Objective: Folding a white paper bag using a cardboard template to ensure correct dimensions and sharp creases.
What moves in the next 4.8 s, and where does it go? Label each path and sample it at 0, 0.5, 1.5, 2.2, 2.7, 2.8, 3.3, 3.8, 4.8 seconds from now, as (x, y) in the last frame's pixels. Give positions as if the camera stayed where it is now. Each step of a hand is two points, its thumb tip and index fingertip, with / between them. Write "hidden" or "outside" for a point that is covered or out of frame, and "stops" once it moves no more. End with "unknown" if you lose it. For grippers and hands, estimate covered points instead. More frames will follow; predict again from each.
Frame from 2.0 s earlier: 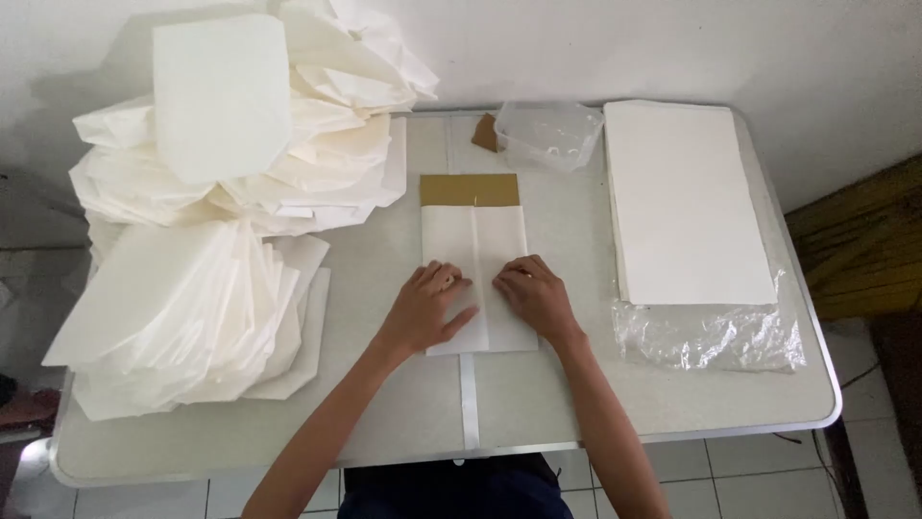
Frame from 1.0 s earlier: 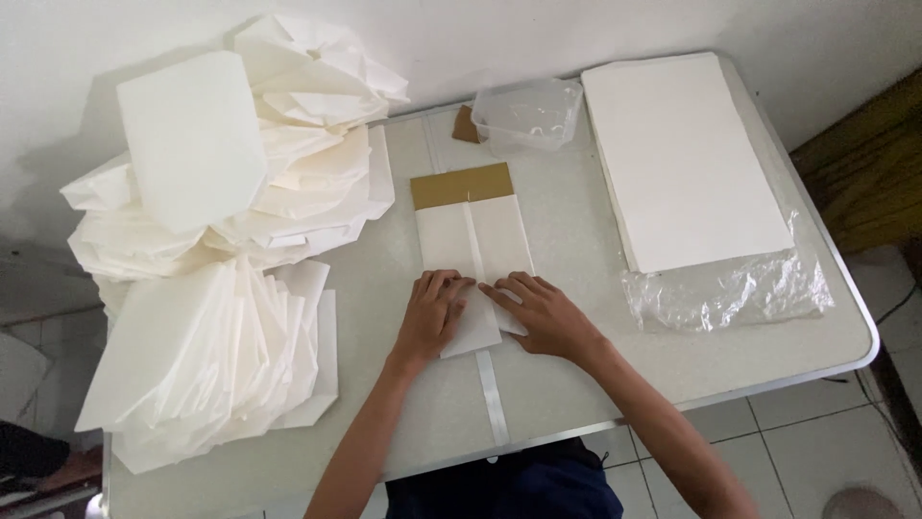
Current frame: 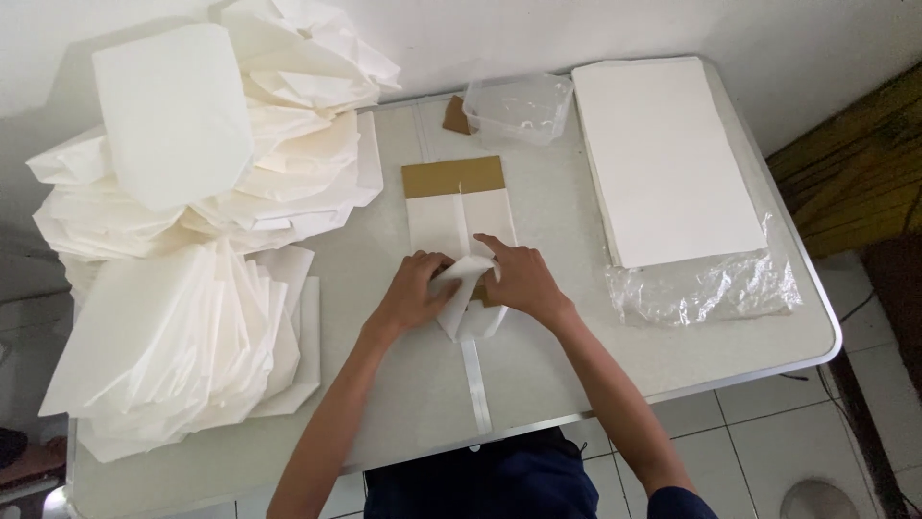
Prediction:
left hand: (461, 280)/(457, 269) (457, 269)/(454, 273) (460, 269)/(455, 268) (464, 255)/(449, 259) (448, 273)/(448, 245) (449, 273)/(449, 243) (450, 273)/(448, 246) (460, 272)/(464, 251) (472, 279)/(464, 244)
right hand: (489, 278)/(473, 237) (496, 276)/(490, 253) (495, 266)/(490, 253) (484, 259)/(490, 260) (491, 260)/(498, 254) (493, 261)/(498, 255) (488, 262)/(481, 251) (491, 262)/(472, 250) (502, 352)/(463, 340)

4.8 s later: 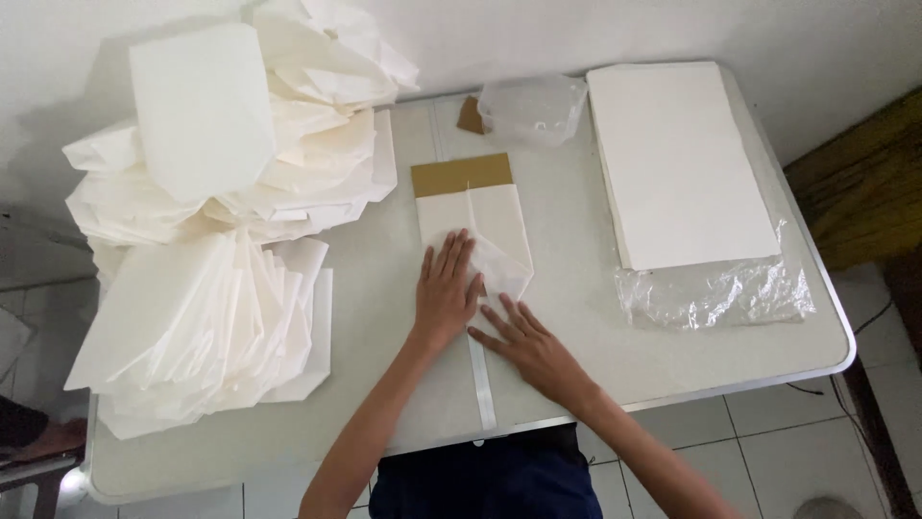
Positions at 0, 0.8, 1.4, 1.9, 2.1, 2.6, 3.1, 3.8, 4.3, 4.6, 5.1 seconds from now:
left hand: (479, 275)/(472, 240) (478, 257)/(469, 234) (484, 245)/(481, 239) (483, 269)/(485, 266) (479, 277)/(484, 275) (484, 281)/(484, 280) (469, 269)/(469, 243) (471, 267)/(466, 269) (466, 293)/(464, 265) (466, 318)/(466, 278) (482, 327)/(461, 315)
right hand: (506, 347)/(468, 333) (473, 277)/(474, 275) (473, 279)/(469, 266) (477, 287)/(477, 282) (489, 288)/(487, 285) (494, 263)/(487, 249) (493, 270)/(490, 255) (491, 266)/(487, 258) (492, 284)/(480, 259) (497, 315)/(478, 262) (489, 295)/(477, 258)

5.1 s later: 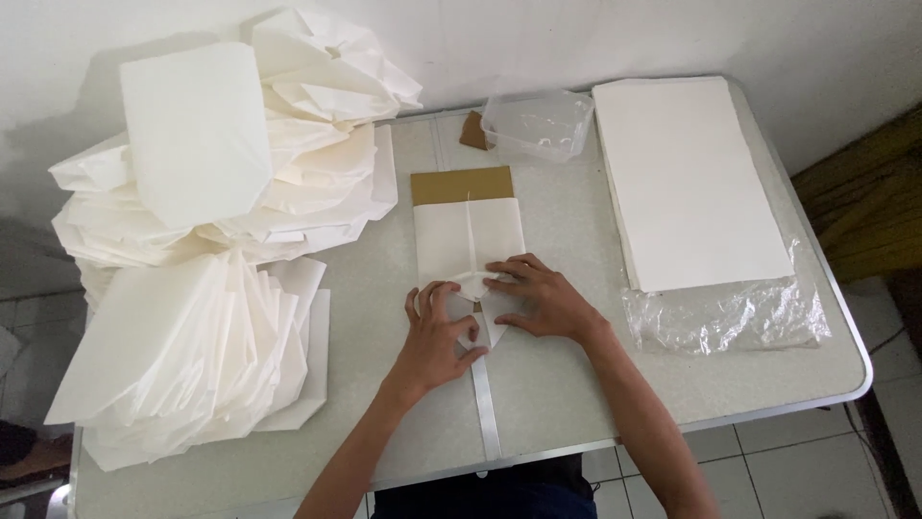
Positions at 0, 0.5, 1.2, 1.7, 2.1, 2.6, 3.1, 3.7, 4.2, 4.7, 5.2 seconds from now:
yellow-brown cardboard template: (462, 187) (462, 187) (462, 187) (462, 187) (462, 187) (462, 187) (454, 192) (452, 190) (442, 190) (445, 189) (447, 184)
left hand: (487, 352)/(465, 340) (497, 350)/(480, 348) (470, 353)/(452, 320) (464, 318)/(453, 317) (465, 309)/(456, 277) (468, 308)/(456, 269) (470, 311)/(472, 281) (461, 311)/(468, 302) (480, 338)/(471, 311) (471, 240)/(461, 204) (463, 223)/(449, 191)
right hand: (495, 320)/(482, 282) (493, 336)/(498, 304) (492, 322)/(498, 320) (491, 305)/(491, 298) (491, 304)/(490, 298) (488, 296)/(491, 290) (488, 295)/(477, 288) (489, 301)/(481, 301) (481, 339)/(476, 303) (479, 334)/(473, 300) (460, 352)/(452, 304)

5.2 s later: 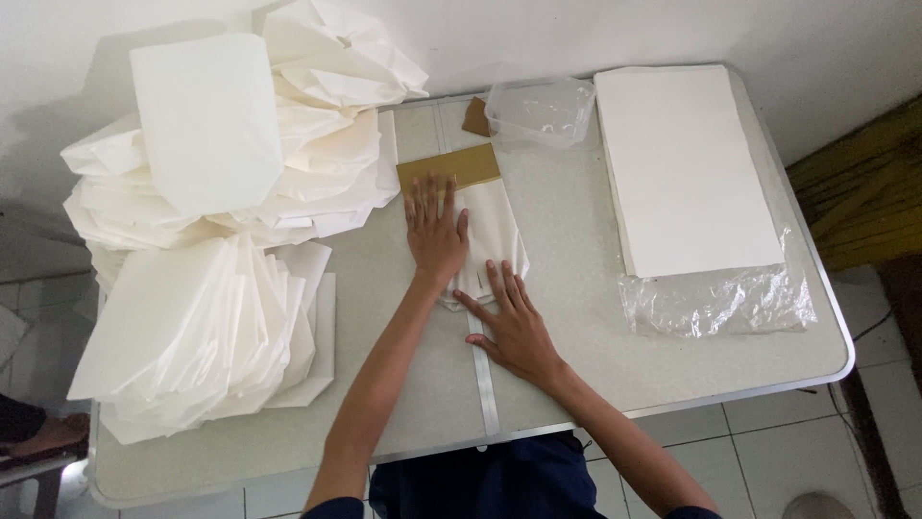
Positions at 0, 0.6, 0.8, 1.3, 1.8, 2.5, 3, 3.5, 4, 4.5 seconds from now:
yellow-brown cardboard template: (449, 172) (455, 174) (465, 176) (425, 174) (361, 203) (382, 154) (463, 261) (460, 274) (471, 253) (471, 263)
folded white paper bag: (474, 244) (472, 243) (474, 249) (477, 246) (464, 207) (545, 186) (581, 163) (485, 57) (211, 99) (207, 103)
left hand: (465, 210)/(451, 179) (426, 213)/(398, 190) (446, 222)/(405, 210) (422, 205)/(414, 200) (384, 233)/(376, 228) (303, 187)/(318, 175) (448, 214)/(408, 184) (454, 248)/(440, 217) stops
right hand: (462, 334)/(454, 288) (462, 331)/(452, 290) (461, 332)/(453, 295) (501, 343)/(484, 320) (534, 207)/(521, 193) (594, 200)/(581, 207) (630, 214)/(615, 209) (486, 177)/(478, 147) (260, 171)/(229, 144) (295, 194)/(289, 158)

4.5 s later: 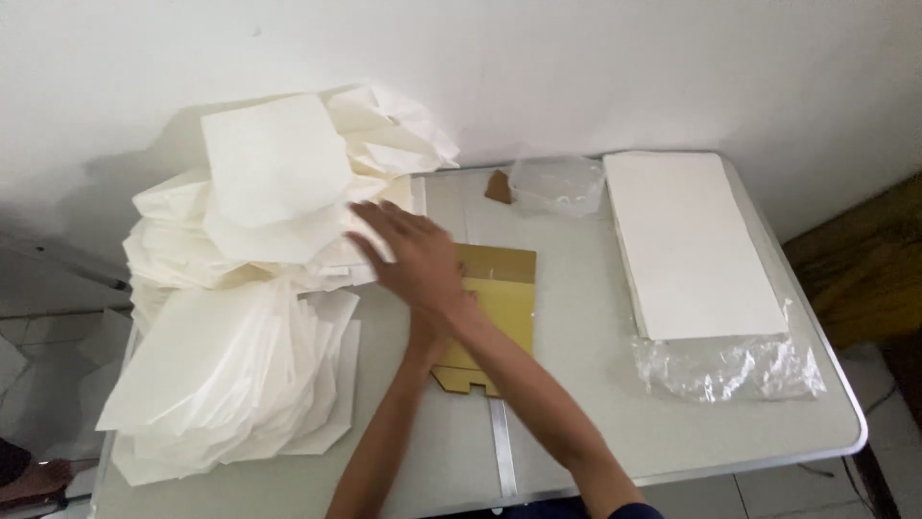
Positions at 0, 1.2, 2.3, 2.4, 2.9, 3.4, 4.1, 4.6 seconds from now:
yellow-brown cardboard template: (490, 314) (491, 313) (491, 326) (488, 342) (475, 330) (483, 290) (514, 291) (502, 289)
thin white paper sheet: (691, 244) (696, 242) (671, 222) (645, 222) (563, 248) (528, 314) (502, 337) (498, 320)
left hand: (473, 299)/(464, 267) (477, 286)/(467, 264) (490, 302)/(452, 268) (488, 322)/(457, 279) (468, 308)/(453, 260) (469, 254)/(450, 256) (471, 308)/(455, 288) (453, 286)/(450, 270)
right hand: (346, 238)/(346, 207) (625, 256)/(645, 244) (631, 245)/(629, 248) (599, 254)/(598, 259) (539, 293)/(536, 288) (507, 331)/(507, 312) (549, 278)/(551, 261) (536, 286)/(549, 268)

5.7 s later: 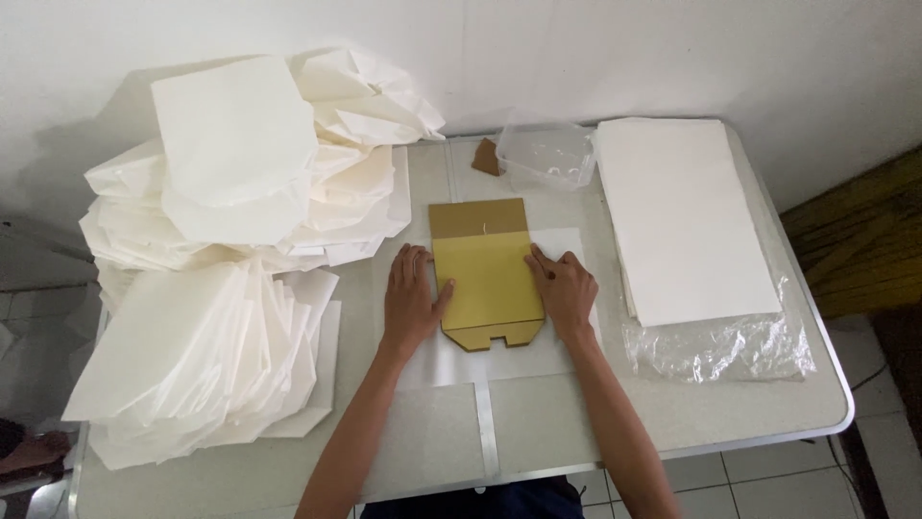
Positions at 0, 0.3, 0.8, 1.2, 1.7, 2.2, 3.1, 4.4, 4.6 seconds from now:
left hand: (452, 281)/(431, 258) (453, 282)/(433, 260) (452, 279)/(434, 259) (453, 279)/(434, 253) (498, 325)/(494, 274) (499, 323)/(492, 272) (492, 315)/(492, 275) (487, 281)/(493, 257) (479, 266)/(488, 251)
right hand: (530, 257)/(535, 252) (530, 257)/(536, 248) (530, 254)/(536, 250) (531, 256)/(536, 251) (534, 256)/(535, 250) (543, 253)/(542, 249) (556, 286)/(579, 264) (502, 296)/(496, 268) (502, 295)/(494, 265)

